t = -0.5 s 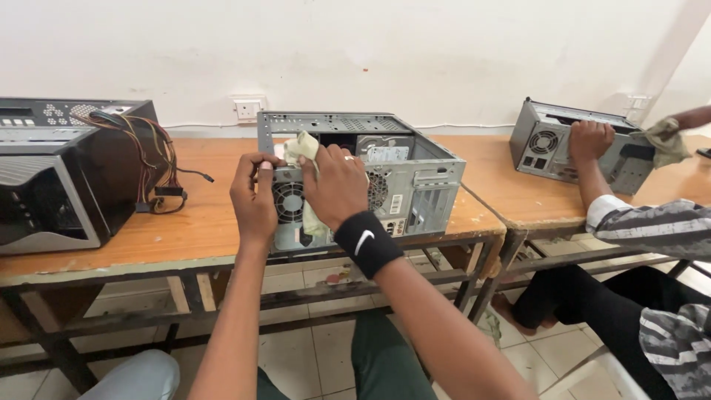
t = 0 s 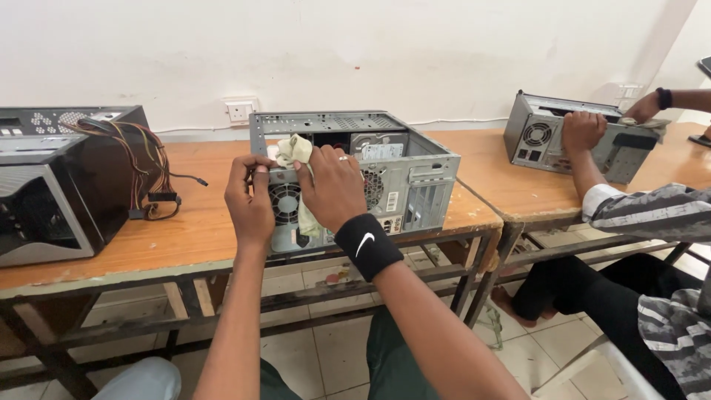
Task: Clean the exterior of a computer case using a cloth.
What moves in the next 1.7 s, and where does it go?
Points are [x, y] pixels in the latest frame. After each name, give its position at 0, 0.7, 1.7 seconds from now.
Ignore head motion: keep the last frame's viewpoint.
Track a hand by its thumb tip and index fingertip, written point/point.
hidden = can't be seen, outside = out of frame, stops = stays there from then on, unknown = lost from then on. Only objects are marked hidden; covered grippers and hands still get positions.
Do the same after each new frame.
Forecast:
pale green cleaning cloth: [301, 179] [302, 182] [423, 167]
right hand: [297, 162]/[310, 164] [300, 168]/[309, 164] [434, 151]/[440, 162]

